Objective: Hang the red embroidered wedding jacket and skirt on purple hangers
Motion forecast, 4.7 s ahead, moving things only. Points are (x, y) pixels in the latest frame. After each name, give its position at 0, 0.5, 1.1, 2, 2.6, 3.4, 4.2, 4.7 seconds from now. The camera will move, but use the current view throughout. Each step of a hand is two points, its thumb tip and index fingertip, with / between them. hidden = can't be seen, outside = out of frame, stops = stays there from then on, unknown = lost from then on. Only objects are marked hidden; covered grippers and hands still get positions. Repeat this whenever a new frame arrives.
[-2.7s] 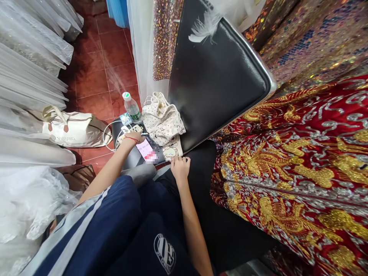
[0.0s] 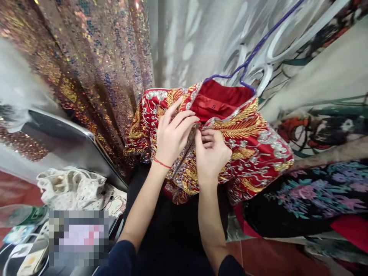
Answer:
red and gold embroidered jacket: (221, 134) (228, 126) (218, 134) (220, 140) (217, 142) (214, 145) (210, 149) (212, 157)
left hand: (194, 123)/(197, 121) (215, 135)/(219, 129) (205, 133)/(212, 128) (199, 132)/(191, 148) (182, 149)/(177, 161) (164, 163)/(161, 172) (188, 149)/(182, 137) (156, 79)/(157, 94)
right hand: (198, 129)/(201, 135) (215, 134)/(222, 136) (210, 134)/(211, 139) (197, 151)/(195, 156) (188, 162)/(186, 167) (179, 171)/(178, 176) (236, 108)/(255, 102) (244, 113)/(245, 122)

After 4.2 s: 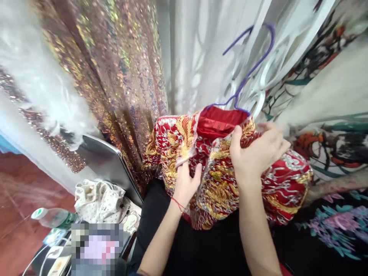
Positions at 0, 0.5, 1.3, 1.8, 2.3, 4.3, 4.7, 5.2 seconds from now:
red and gold embroidered jacket: (221, 165) (232, 175) (275, 207) (293, 224) hidden (164, 229) outside (167, 257)
left hand: (197, 164)/(192, 153) (168, 108)/(169, 118) (241, 166)/(246, 165) (264, 196)/(261, 168) (249, 179)/(255, 169) (148, 161)/(152, 168) (149, 165)/(150, 161) (135, 149)/(138, 142)
right hand: (237, 127)/(255, 121) (245, 131)/(250, 138) (281, 157)/(276, 164) (358, 178)/(331, 190) unknown

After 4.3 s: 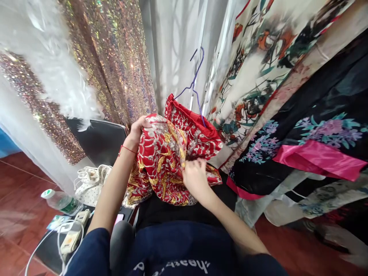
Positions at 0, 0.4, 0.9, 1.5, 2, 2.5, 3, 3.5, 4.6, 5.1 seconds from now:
red and gold embroidered jacket: (163, 161) (152, 179) (166, 150) (169, 163) (164, 139) (115, 116) (102, 136) (98, 136) stops
red embroidered skirt: (195, 134) (195, 134) (195, 134) (195, 134) (195, 134) (195, 134) (195, 134) (185, 145) (190, 146) (193, 146)
left hand: (151, 117)/(153, 125) (151, 124)/(150, 123) (145, 105)/(145, 105) (168, 103)/(169, 101) (146, 125)/(146, 119) (92, 105)/(94, 106) (75, 155)/(85, 150) (161, 107)/(165, 97) (169, 113)/(169, 113) (169, 114)/(170, 116)
right hand: (184, 167)/(184, 171) (153, 185)/(156, 193) (187, 151)/(185, 148) (174, 131)/(180, 102) (164, 99)/(168, 92) (124, 109)/(116, 99) (121, 162)/(111, 160) (139, 166)/(140, 166) (170, 127)/(171, 135) (172, 167)/(173, 168)

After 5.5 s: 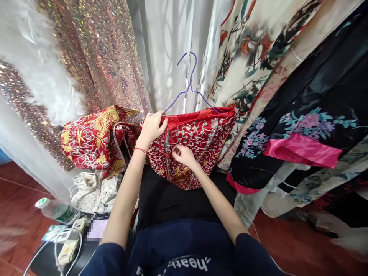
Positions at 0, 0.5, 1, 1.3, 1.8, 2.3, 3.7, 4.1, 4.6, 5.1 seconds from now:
left hand: (167, 119)/(166, 114) (164, 122)/(165, 113) (157, 126)/(165, 112) (158, 128)/(166, 112) (156, 127)/(166, 112) (169, 111)/(165, 118) (168, 114)/(164, 119) (167, 122)/(164, 118) (145, 119)/(148, 113) unknown
right hand: (174, 152)/(172, 151) (166, 122)/(169, 128) (193, 118)/(194, 126) (167, 127)/(166, 127) (185, 175)/(184, 175) (168, 130)/(169, 131) (165, 145)/(164, 152) (179, 142)/(181, 148) (223, 123)/(221, 112) (228, 123)/(226, 120)

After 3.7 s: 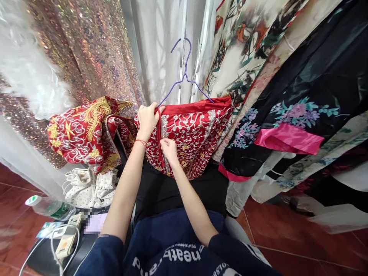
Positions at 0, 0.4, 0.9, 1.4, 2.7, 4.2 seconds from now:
red embroidered skirt: (187, 136) (186, 137) (183, 141) (182, 142) (168, 155) (123, 115)
left hand: (162, 106)/(158, 112) (161, 115)/(158, 111) (138, 112)/(141, 106) unknown
right hand: (159, 139)/(159, 146) (173, 135)/(176, 142) (216, 116)/(215, 104) (221, 115)/(219, 113) (176, 177)/(179, 157) (144, 135)/(142, 120)

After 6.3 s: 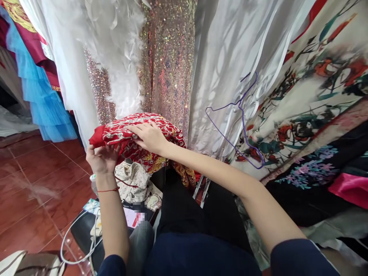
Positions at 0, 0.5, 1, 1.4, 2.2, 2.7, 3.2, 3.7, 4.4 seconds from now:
red embroidered skirt: (149, 142) (160, 142) (184, 147) (204, 168) (217, 180) (228, 183) (237, 171) (227, 175) (222, 172)
right hand: (135, 138)/(128, 129) (170, 114)/(165, 110) (204, 137)/(192, 122) (221, 159)/(219, 155) (254, 169)/(249, 169) (287, 169)/(281, 172) (296, 124)/(286, 121) (250, 137)/(252, 129) (252, 138)/(252, 137)

